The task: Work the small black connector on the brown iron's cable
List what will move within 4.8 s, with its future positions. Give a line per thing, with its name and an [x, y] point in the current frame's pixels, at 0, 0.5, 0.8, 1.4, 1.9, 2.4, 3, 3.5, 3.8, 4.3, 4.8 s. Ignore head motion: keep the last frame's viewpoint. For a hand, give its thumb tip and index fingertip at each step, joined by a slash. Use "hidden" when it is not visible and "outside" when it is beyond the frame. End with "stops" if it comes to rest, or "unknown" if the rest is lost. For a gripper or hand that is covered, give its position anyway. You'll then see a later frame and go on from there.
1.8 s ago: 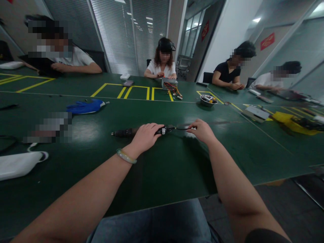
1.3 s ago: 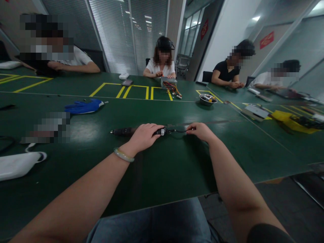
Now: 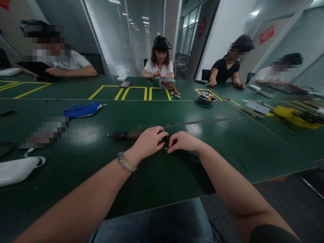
right hand: [168, 153]/[170, 149] [177, 151]/[177, 149] [176, 130]/[178, 132] [170, 150]/[168, 149] [173, 139]/[172, 140] [174, 144]/[174, 144] [172, 138]/[172, 140] [173, 143]/[174, 144] [173, 142]/[175, 143] [170, 144]/[172, 145] [171, 143]/[173, 144]

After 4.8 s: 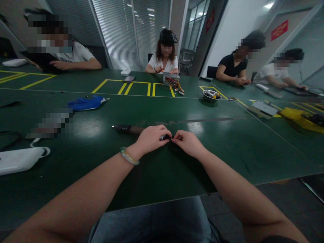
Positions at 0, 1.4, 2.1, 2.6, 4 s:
left hand: [169, 140]/[170, 137] [168, 141]/[171, 136] [166, 139]/[171, 132] [166, 139]/[171, 135] [165, 137]/[173, 130]
right hand: [173, 140]/[176, 142] [171, 140]/[174, 141] [172, 136]/[175, 137] [172, 137]/[174, 137] [175, 133]/[175, 133]

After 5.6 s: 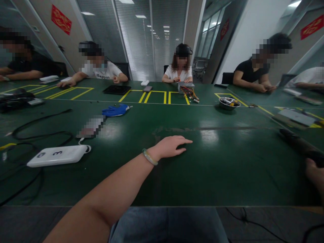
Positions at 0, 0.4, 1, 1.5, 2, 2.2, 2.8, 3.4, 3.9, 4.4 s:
brown and black iron tool with cable: hidden [303, 146] [210, 122] [154, 134] stops
left hand: [186, 150]/[193, 142] [187, 150]/[195, 144] [187, 143]/[192, 135] [176, 128]/[179, 123] [174, 128]/[174, 126] [171, 130]/[170, 132] [179, 140]/[181, 135] [178, 142]/[180, 139] stops

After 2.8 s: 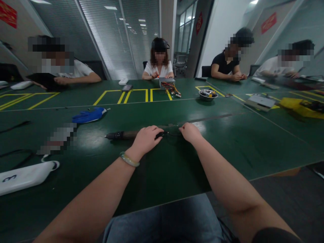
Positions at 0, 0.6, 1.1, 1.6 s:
right hand: [180, 129]/[182, 131] [168, 137]/[170, 136] [170, 132]/[171, 131] [168, 137]/[169, 137]

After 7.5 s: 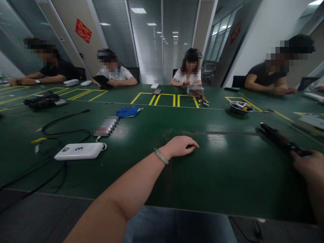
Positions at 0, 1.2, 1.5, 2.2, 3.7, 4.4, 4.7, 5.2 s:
brown and black iron tool with cable: [281, 140] [177, 135] [172, 134] [168, 132] stops
left hand: [195, 149]/[199, 148] [192, 143]/[195, 129] [190, 142]/[194, 132] [189, 141]/[194, 131] [193, 146]/[195, 141] stops
right hand: [297, 147]/[311, 150] [196, 143]/[199, 128] [206, 148]/[213, 145] [210, 146]/[220, 151] [200, 141]/[202, 145] [200, 146]/[200, 146] [202, 152]/[204, 153] [197, 143]/[198, 142]

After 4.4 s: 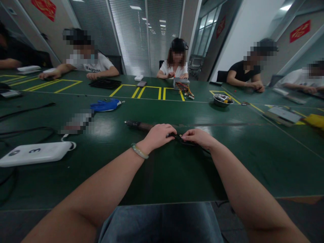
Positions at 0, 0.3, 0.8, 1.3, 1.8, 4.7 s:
right hand: [182, 138]/[183, 139] [184, 144]/[186, 146] [179, 136]/[181, 135] [182, 135]/[181, 135] [182, 137]/[182, 138] unknown

